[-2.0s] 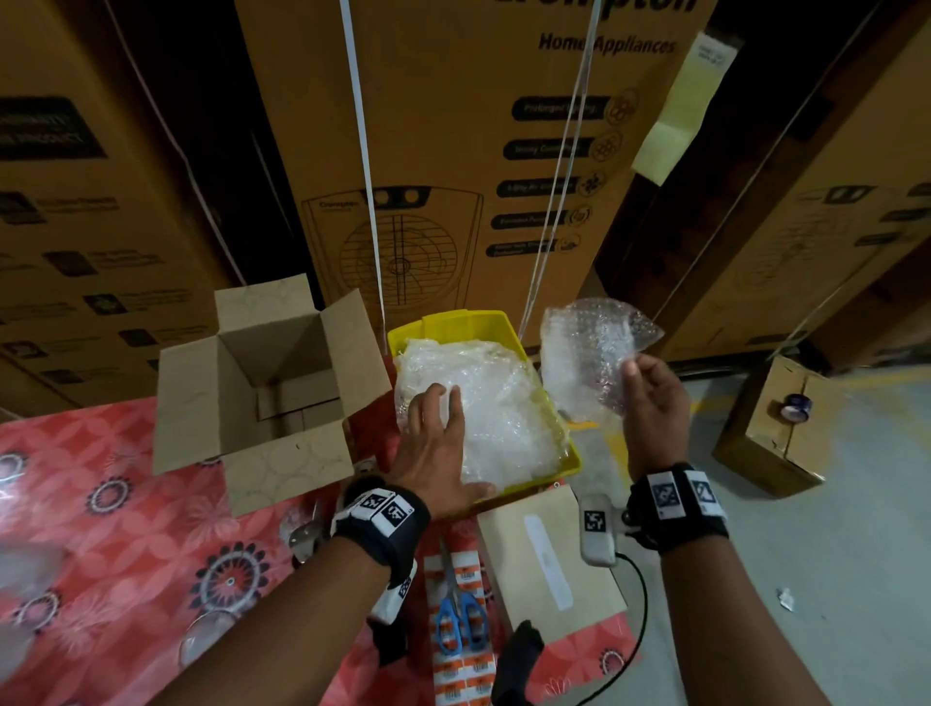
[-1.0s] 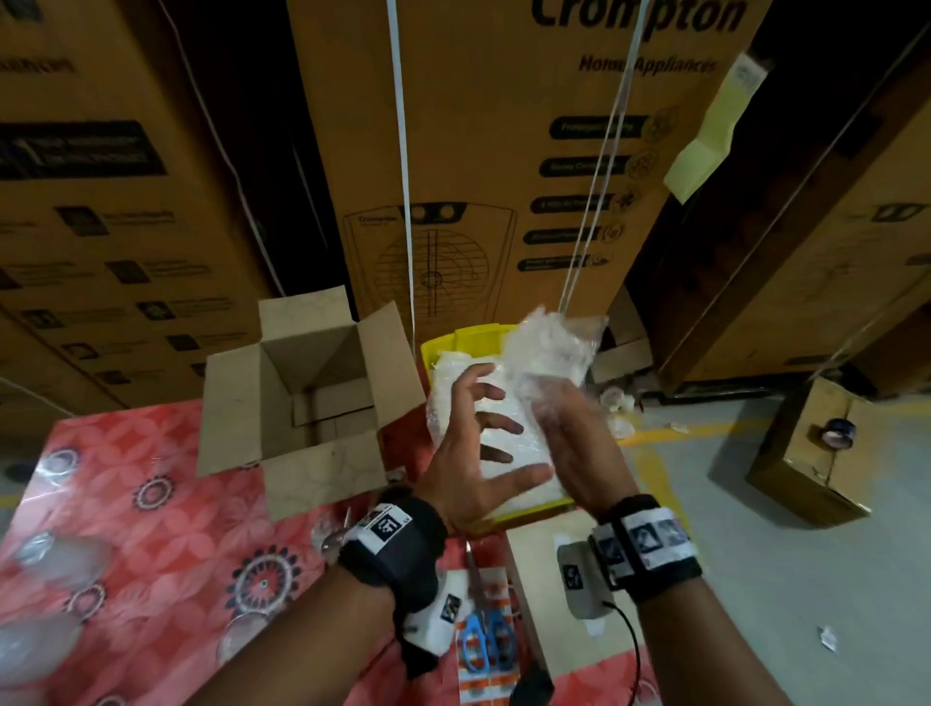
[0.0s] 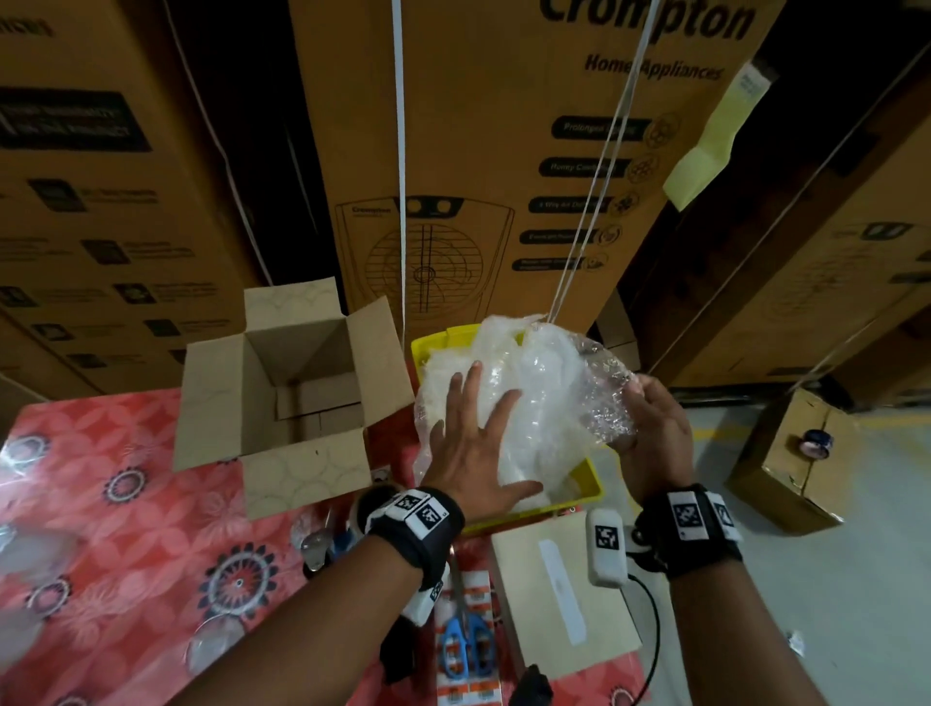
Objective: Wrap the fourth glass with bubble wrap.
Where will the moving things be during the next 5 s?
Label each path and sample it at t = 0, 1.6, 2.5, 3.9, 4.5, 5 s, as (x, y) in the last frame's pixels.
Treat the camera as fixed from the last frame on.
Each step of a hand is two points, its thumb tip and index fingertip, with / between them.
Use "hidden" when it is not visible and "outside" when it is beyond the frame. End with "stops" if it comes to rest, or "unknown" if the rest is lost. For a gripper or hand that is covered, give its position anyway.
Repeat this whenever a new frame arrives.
large bubble wrap sheet: (567, 390) (757, 383) (512, 396) (361, 384) (296, 438) (210, 474)
left hand: (542, 487)/(512, 391) (512, 377)/(499, 380) (492, 369)/(505, 377) (208, 307)/(235, 321) (180, 487)/(172, 488) (71, 492)/(11, 472)
right hand: (627, 386)/(619, 384) (824, 409)/(778, 395) (538, 372)/(553, 359) (470, 345)/(428, 374) (444, 366)/(448, 362) (334, 438)/(345, 436)

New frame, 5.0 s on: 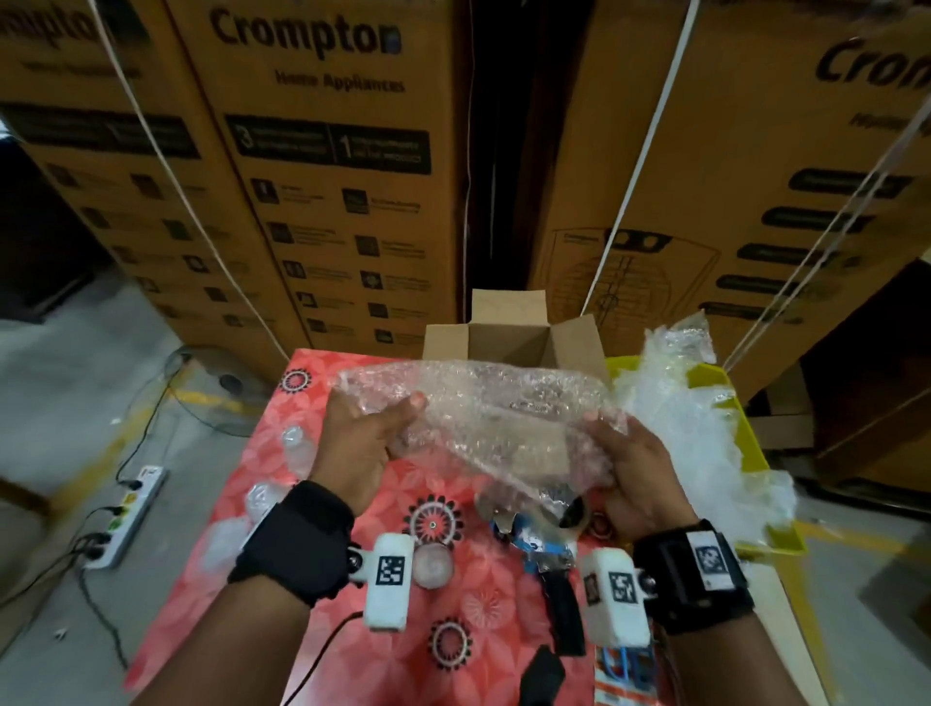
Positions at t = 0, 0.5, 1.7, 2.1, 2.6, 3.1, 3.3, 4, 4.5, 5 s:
large bubble wrap sheet: (487, 422) (467, 469) (558, 485) (574, 488) (481, 444) (471, 416) (480, 398) (484, 386) (469, 418) (476, 476)
clear drinking glass: (432, 565) (432, 565) (431, 565) (430, 556) (449, 458) (435, 444) (436, 435) (428, 417) (477, 423) (518, 416)
left hand: (431, 405)/(358, 386) (405, 416)/(342, 370) (445, 607)/(431, 495) (452, 580)/(437, 525) (459, 455)/(451, 425) (429, 432)/(400, 388) (433, 427)/(404, 377) (432, 420)/(418, 381) (438, 434)/(411, 343) (368, 402)/(455, 424)
right hand: (583, 418)/(586, 420) (511, 597)/(560, 405) (647, 422)/(613, 447) (628, 437)/(596, 456) (499, 406)/(473, 416) (461, 445)/(453, 371) (453, 425)/(482, 390) (458, 415)/(430, 377) (441, 380)/(444, 394) (516, 339)/(479, 339)

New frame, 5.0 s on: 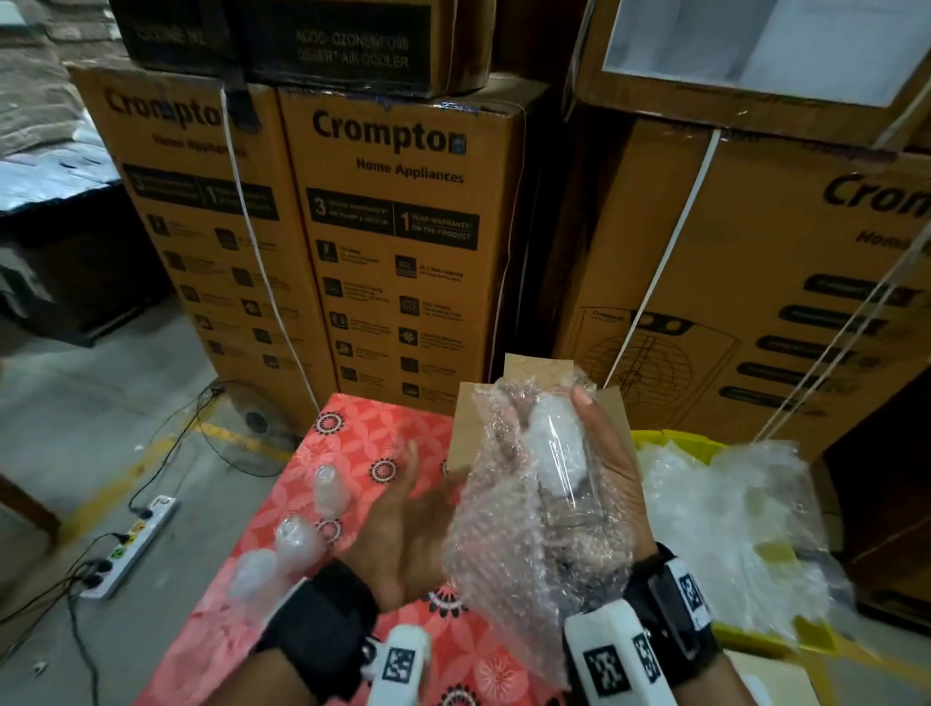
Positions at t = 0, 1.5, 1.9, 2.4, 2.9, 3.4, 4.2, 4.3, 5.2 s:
large bubble wrap sheet: (524, 517) (505, 479) (464, 487) (447, 488) (405, 415) (406, 392) (381, 386) (391, 384) (455, 423)
clear drinking glass: (563, 466) (500, 450) (457, 459) (435, 461) (387, 398) (403, 398) (357, 372) (371, 373) (448, 428)
left hand: (430, 441)/(498, 471) (428, 438)/(467, 441) (440, 430)/(431, 407) (454, 453)/(429, 405) (431, 403)/(370, 369) (436, 401)/(419, 373) (414, 358)/(366, 346) (428, 366)/(390, 350) (503, 471)/(469, 397)
right hand: (566, 398)/(535, 394) (501, 427)/(493, 417) (500, 405)/(445, 398) (460, 445)/(463, 446) (486, 431)/(486, 415) (416, 460)/(438, 369) (457, 481)/(451, 465) (441, 482)/(432, 465) (489, 444)/(470, 440)

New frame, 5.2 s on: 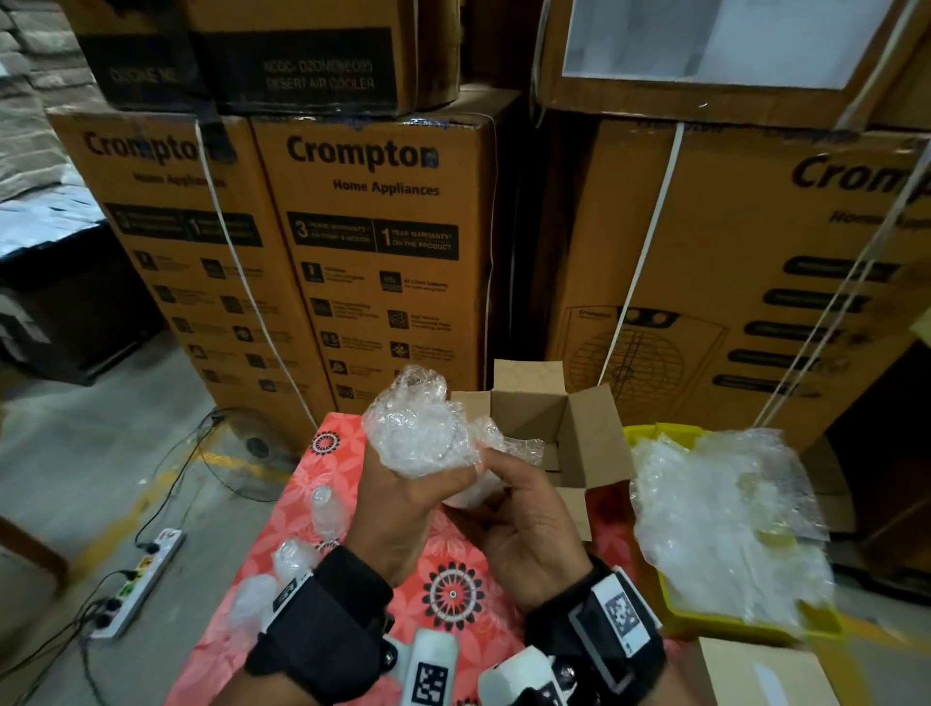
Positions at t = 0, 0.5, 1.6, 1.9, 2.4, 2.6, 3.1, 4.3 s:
large bubble wrap sheet: (432, 434) (440, 419) (457, 438) (455, 446) (462, 428) (463, 451) (465, 455) (433, 476)
clear drinking glass: (425, 440) (440, 429) (458, 442) (455, 450) (460, 433) (464, 454) (462, 455) (433, 476)
left hand: (480, 479)/(446, 407) (489, 448)/(477, 416) (499, 445)/(505, 445) (497, 474)/(443, 409) (512, 446)/(447, 412) (523, 460)/(461, 425) (509, 458)/(465, 432) (458, 447)/(422, 442)
right hand: (467, 453)/(451, 450) (472, 474)/(445, 436) (475, 461)/(452, 405) (453, 464)/(440, 440) (498, 451)/(532, 382) (498, 436)/(470, 415) (524, 419)/(493, 410) (559, 514)/(556, 510)

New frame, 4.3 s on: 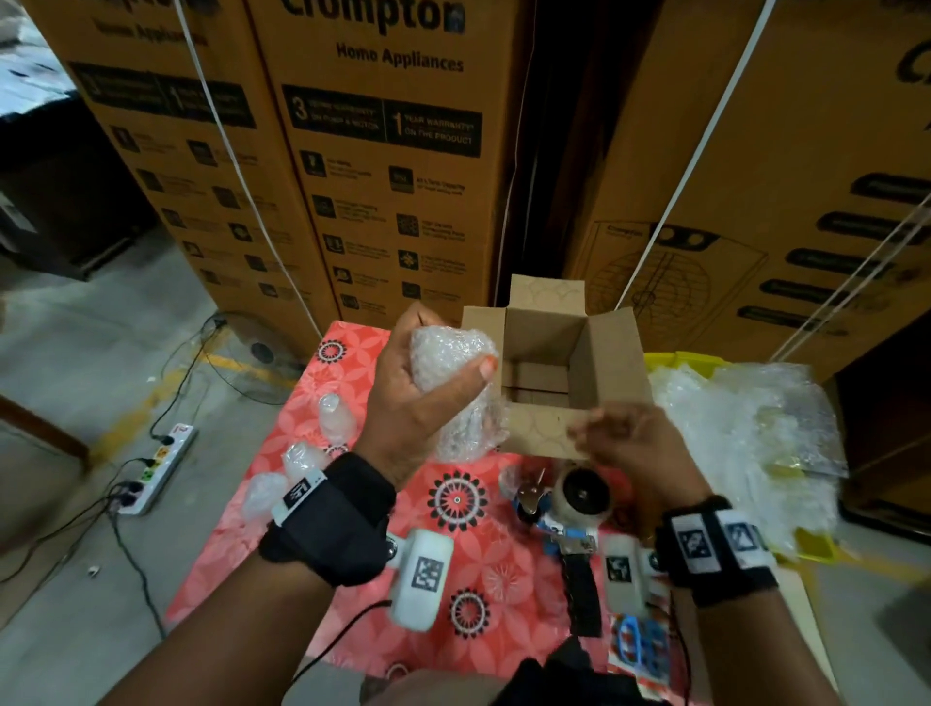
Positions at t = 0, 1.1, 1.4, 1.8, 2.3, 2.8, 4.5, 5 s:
large bubble wrap sheet: (457, 390) (412, 390) (464, 404) (493, 405) (512, 389) (514, 379) hidden hidden
clear drinking glass: (457, 390) (412, 390) (464, 404) (493, 405) (512, 389) (514, 379) hidden hidden
blue tape dispenser gun: (572, 527) (606, 557) (704, 410) (609, 317) (604, 313) (623, 257) hidden hidden
left hand: (487, 361)/(445, 353) (445, 431)/(399, 322) (498, 461)/(449, 308) (537, 451)/(476, 288) (567, 440)/(495, 279) (581, 423)/(524, 312) unknown
right hand: (576, 435)/(575, 432) (712, 639)/(722, 658) (713, 532)/(702, 555) (559, 458)/(585, 470) (561, 473)/(585, 468) (579, 454)/(587, 447) unknown

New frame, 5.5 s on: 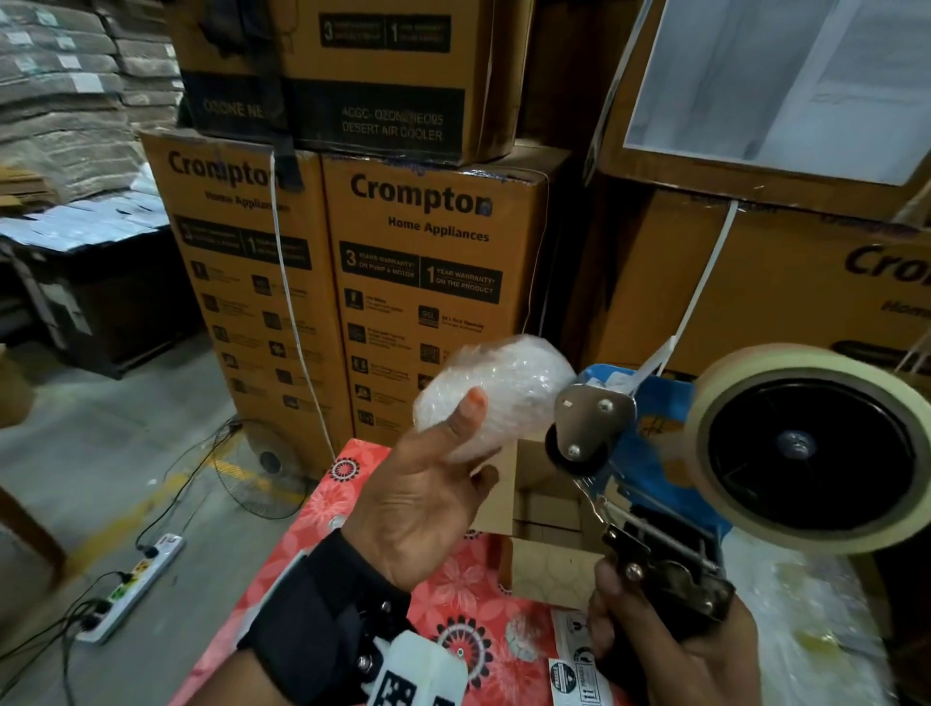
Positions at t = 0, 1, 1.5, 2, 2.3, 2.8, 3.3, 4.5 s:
large bubble wrap sheet: hidden (452, 440) (445, 415) (416, 364) (464, 377) (476, 418) (412, 377) (489, 439)
clear drinking glass: hidden (452, 440) (445, 415) (416, 364) (464, 377) (476, 418) (412, 377) (489, 439)
blue tape dispenser gun: hidden (603, 435) (634, 439) (579, 485) (604, 478) (627, 437) (576, 452) (649, 458)

